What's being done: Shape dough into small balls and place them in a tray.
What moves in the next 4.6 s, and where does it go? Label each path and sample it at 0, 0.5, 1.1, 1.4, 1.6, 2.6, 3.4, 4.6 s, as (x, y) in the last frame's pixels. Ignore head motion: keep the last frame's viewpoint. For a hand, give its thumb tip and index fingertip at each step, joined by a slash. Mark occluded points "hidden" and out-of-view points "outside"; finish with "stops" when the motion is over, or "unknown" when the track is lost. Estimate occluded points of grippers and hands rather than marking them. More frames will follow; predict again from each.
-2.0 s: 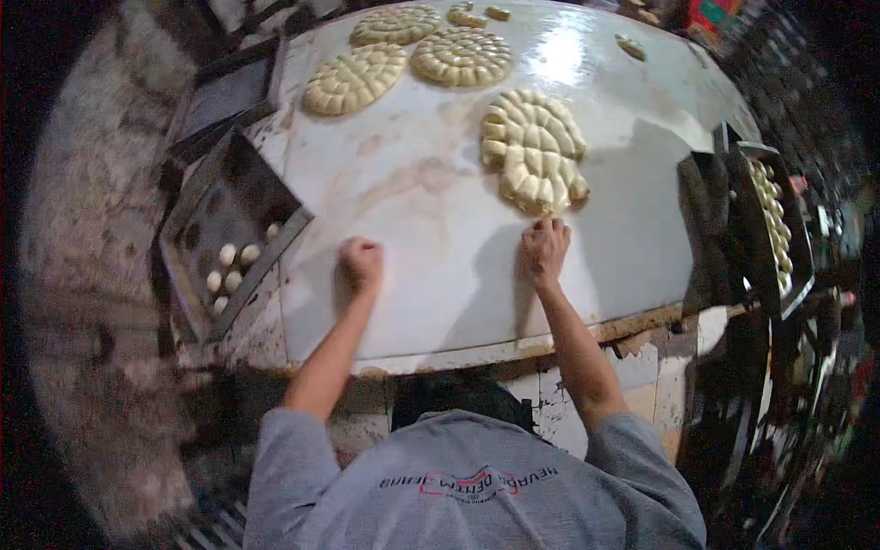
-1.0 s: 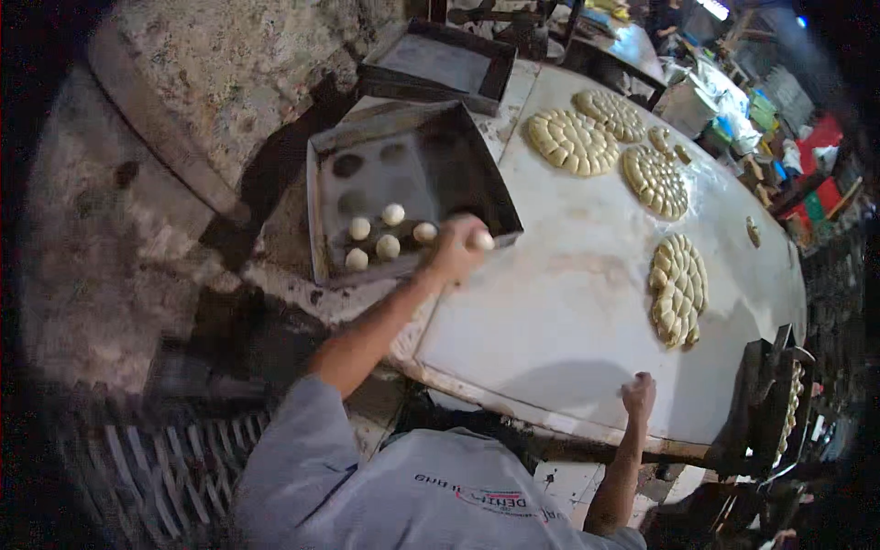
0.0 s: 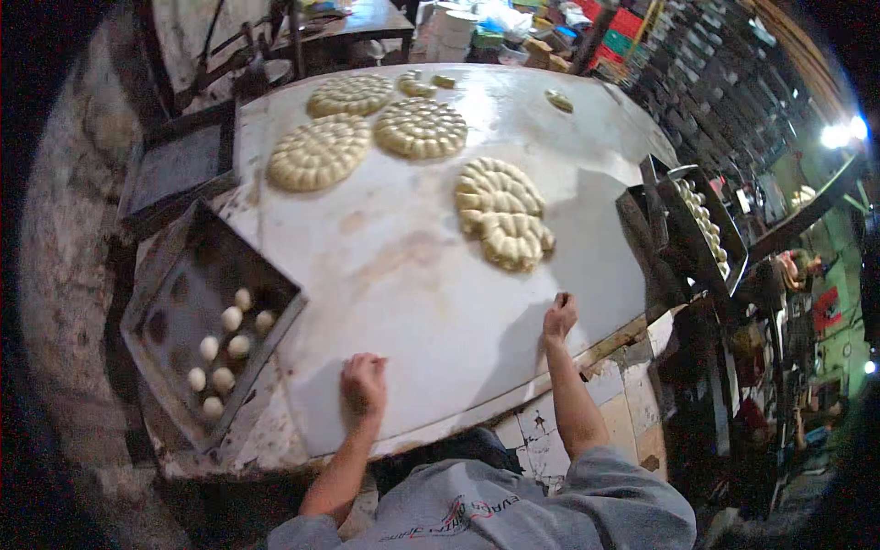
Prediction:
dough ball: hidden (460, 225) (381, 404) (384, 400) (387, 398) (358, 403) (192, 397) (192, 397)
dough ball: hidden (536, 276) (524, 344) hidden hidden hidden (280, 297) (280, 297)
left hand: (381, 363)/(375, 365) (455, 214)/(439, 217) (377, 389)/(364, 386) (437, 343)/(432, 345) (402, 385)/(395, 385) (359, 394)/(355, 376) (326, 412)/(327, 395) (406, 318)/(402, 329)
right hand: (556, 293)/(555, 294) (553, 274)/(555, 274) (522, 337)/(523, 327) (490, 312)/(495, 311) (522, 335)/(526, 324) (523, 322)/(529, 312) (365, 291)/(369, 275) (588, 263)/(590, 262)

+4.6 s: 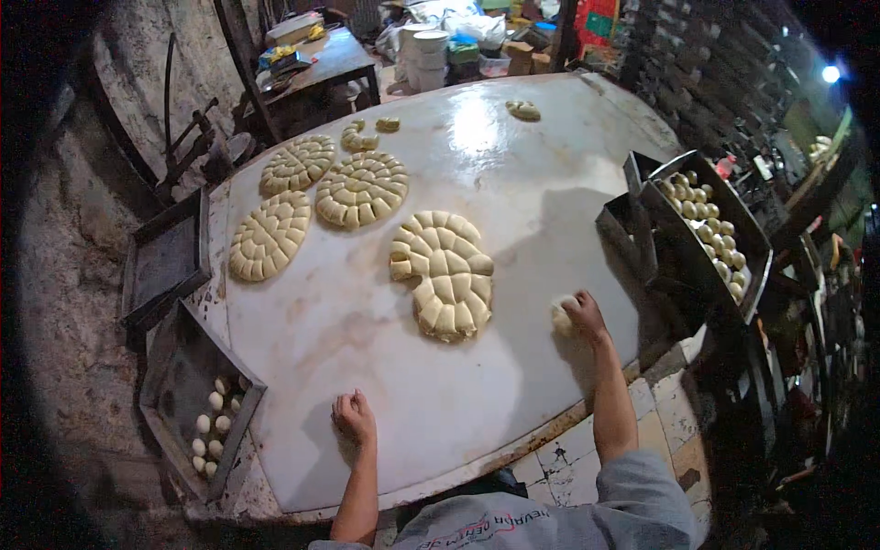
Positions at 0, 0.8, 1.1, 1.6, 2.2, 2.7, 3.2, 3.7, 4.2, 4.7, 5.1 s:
dough ball: hidden (341, 443) (340, 455) (352, 467) (303, 425) (192, 416) stops
dough ball: (564, 316) (411, 406) (519, 390) hidden hidden (352, 429) (152, 401) (198, 459) stops
dough ball: hidden hidden hidden hidden hidden hidden hidden hidden (410, 258) (384, 441) (356, 442)
left hand: (358, 392)/(357, 402) (329, 435)/(329, 436) (349, 446)/(338, 443) (357, 458)/(352, 458) (311, 422)/(305, 424) (201, 424)/(194, 417) (249, 458)/(257, 451) (384, 375)/(385, 374) (404, 260)/(390, 262) (383, 448)/(377, 435) (361, 454)/(354, 430)
right hand: (562, 304)/(568, 300) (412, 402)/(413, 393) (512, 390)/(518, 370) (515, 388)/(515, 380) (521, 344)/(525, 339) (347, 421)/(349, 407) (147, 381)/(142, 365) (541, 345)/(541, 347) (516, 338)/(521, 341) (392, 399)/(390, 400) (397, 440)/(391, 428)

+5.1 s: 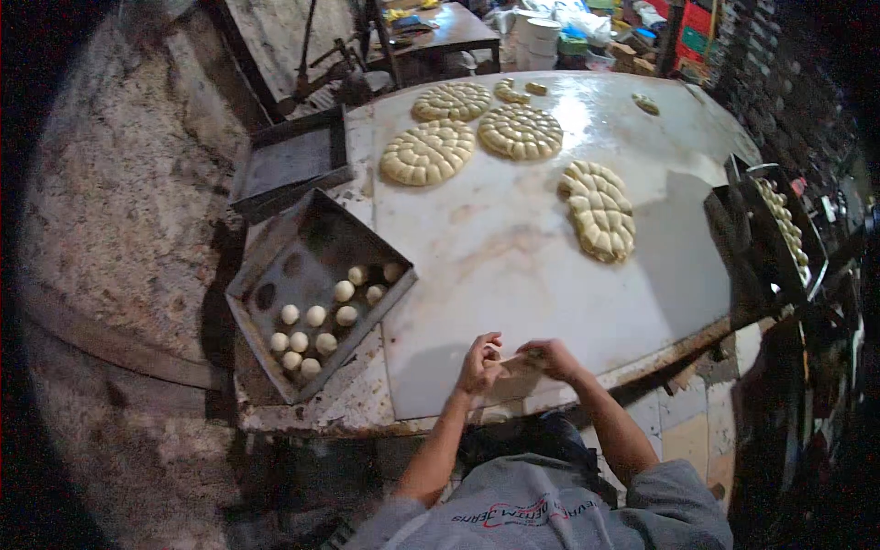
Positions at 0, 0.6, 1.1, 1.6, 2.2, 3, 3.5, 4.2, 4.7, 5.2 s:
dough ball: (491, 353) hidden hidden hidden (296, 313) (308, 299) stops
dough ball: (523, 360) hidden hidden hidden (294, 254) hidden hidden (322, 286) stops
dough ball: hidden hidden hidden hidden hidden hidden (586, 279) (503, 345) (462, 380) (447, 365)
left hand: (499, 363)/(497, 337) (527, 297)/(522, 296) (482, 296)/(477, 300) (448, 328)/(445, 326) (307, 297)/(299, 295) (566, 280)/(558, 279) (596, 266)/(584, 272) (509, 352)/(502, 335) (466, 379)/(462, 363) (496, 336)/(492, 338)
right hand: (535, 353)/(529, 342) (622, 285)/(625, 283) (635, 275)/(639, 272) (656, 287)/(660, 282) (318, 253)/(324, 227) (664, 299)/(666, 298) (650, 288)/(651, 289) (507, 336)/(508, 327) (652, 283)/(648, 281) (625, 296)/(630, 295)

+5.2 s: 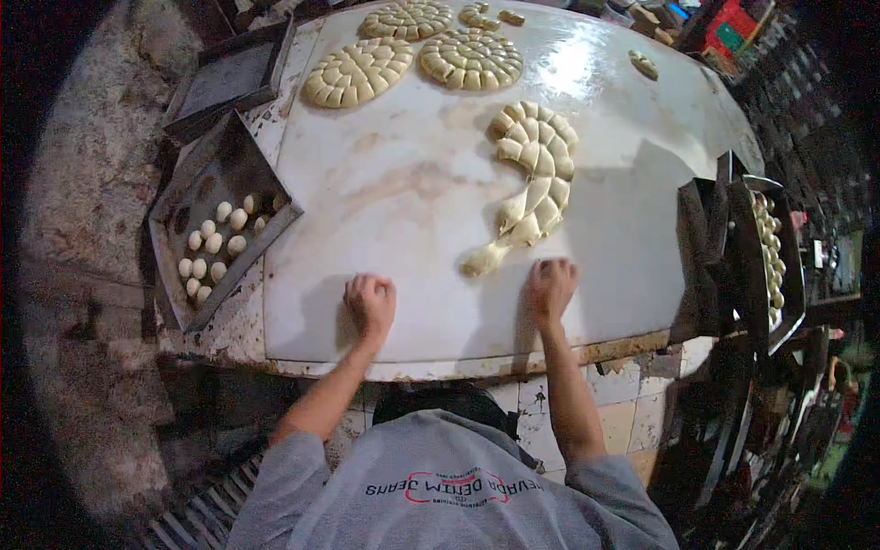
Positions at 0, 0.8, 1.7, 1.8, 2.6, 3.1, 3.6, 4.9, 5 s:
scored dough slab: (542, 172) (542, 172) (542, 172) (542, 172) (544, 170) (544, 165) (527, 158) stops
dough ball: (325, 308) (312, 280) (237, 193) stops
dough ball: hidden hidden (232, 135) (266, 188) stops
dough ball: hidden hidden hidden hidden (505, 253) (367, 334) (379, 337) (352, 301) (310, 283)
dough ball: hidden hidden hidden hidden hidden (537, 211) (498, 331) hidden hidden
left hand: (383, 284)/(378, 285) (323, 274)/(321, 275) (204, 224)/(210, 220) (231, 262)/(238, 257) (518, 256)/(508, 245) (370, 318)/(366, 308) (382, 336)/(378, 322) (353, 295)/(350, 298) (339, 266)/(336, 262)
right hand: (547, 268)/(554, 268) (600, 266)/(605, 265) (246, 150)/(248, 127) (295, 188)/(301, 172) (561, 245)/(560, 252) (530, 205)/(549, 213) (504, 322)/(530, 322) (587, 263)/(589, 265) (620, 255)/(622, 258)

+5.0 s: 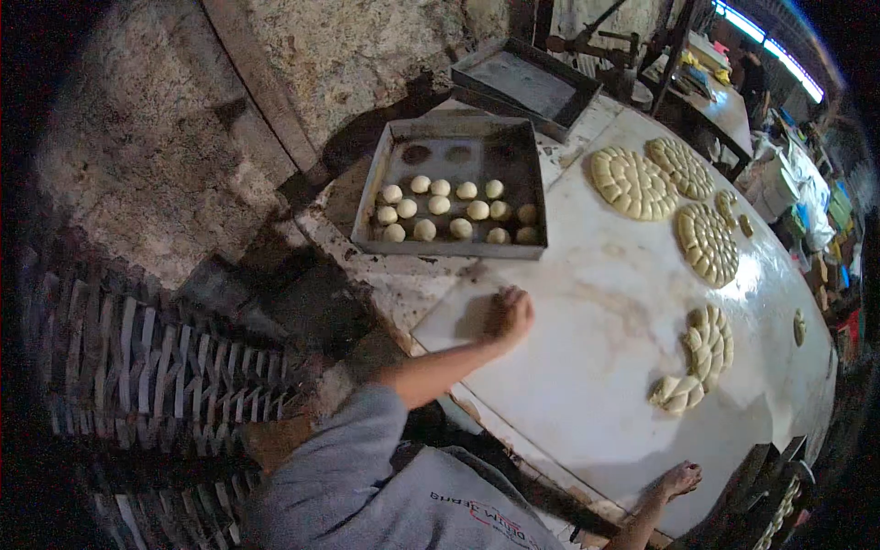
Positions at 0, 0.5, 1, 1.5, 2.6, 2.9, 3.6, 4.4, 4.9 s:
dough ball: (494, 309) (428, 170) (413, 173) stops
dough ball: hidden (638, 389) (461, 156) (441, 169) stops
dough ball: hidden hidden hidden hidden (519, 370) (526, 393) (528, 364) (530, 334) (494, 166)
dough ball: hidden hidden hidden hidden (665, 414) (619, 458) hidden hidden (635, 429)
left hand: (522, 317)/(524, 312) (444, 182)/(438, 178) (409, 246)/(423, 248) (565, 414)/(572, 403) (521, 376)/(520, 367) (526, 403)/(533, 385) (588, 407)/(585, 404) (536, 336)/(536, 331) (500, 174)/(496, 165)
right hand: (688, 466)/(687, 469) (650, 399)/(655, 385) (476, 164)/(488, 145) (655, 478)/(657, 481) (665, 417)/(663, 422) (619, 460)/(614, 461) (644, 447)/(652, 447) (682, 474)/(687, 475) (647, 424)/(649, 410)

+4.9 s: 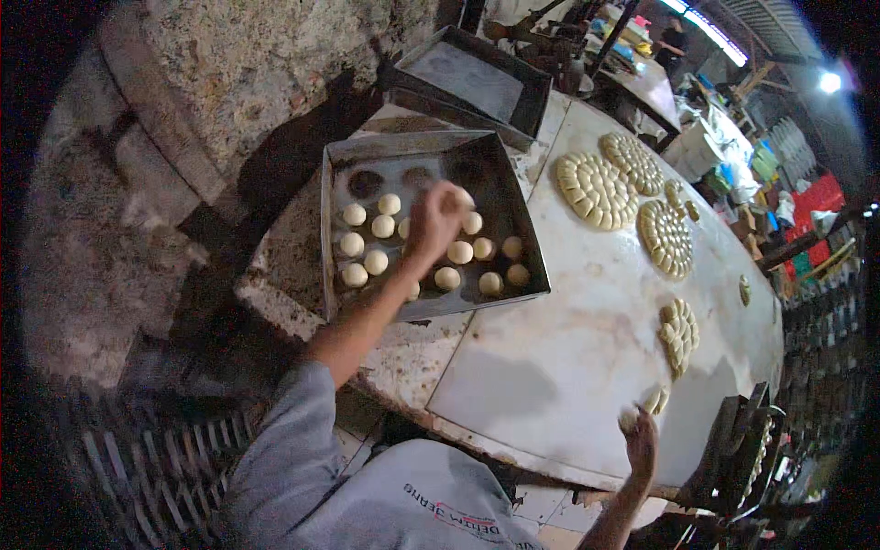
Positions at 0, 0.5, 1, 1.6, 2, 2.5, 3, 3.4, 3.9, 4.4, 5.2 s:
dough ball: (458, 201) (426, 215) (426, 215) (426, 215) (426, 215) (426, 215) (426, 215) (426, 215) (426, 215) (426, 215) hidden
dough ball: (630, 419) (538, 210) (522, 216) (503, 222) (489, 227) (489, 227) (489, 227) (489, 227) (489, 227) (489, 227) hidden
dough ball: (652, 408) (652, 408) (652, 408) (579, 416) (535, 360) (503, 362) (466, 376) (481, 395) (445, 208) (442, 208) hidden
dough ball: (660, 399) (660, 399) (660, 399) (630, 413) (640, 397) hidden hidden hidden (555, 258) (473, 203) hidden
left hand: (465, 209)/(459, 199) (478, 323)/(472, 315) (599, 412)/(595, 407) (571, 398)/(563, 395) (538, 351)/(527, 339) (498, 339)/(494, 336) (465, 370)/(465, 369) (480, 400)/(486, 388) (452, 195)/(440, 175) (522, 424)/(523, 414) (627, 343)/(620, 340)
right hand: (643, 416)/(639, 403) (544, 208)/(561, 198) (663, 438)/(660, 436) (631, 398)/(636, 394) (636, 391)/(645, 390) (637, 406)/(644, 404) (645, 424)/(646, 423) (632, 425)/(638, 422) (551, 265)/(571, 237) (596, 355)/(610, 355) (668, 387)/(668, 388)

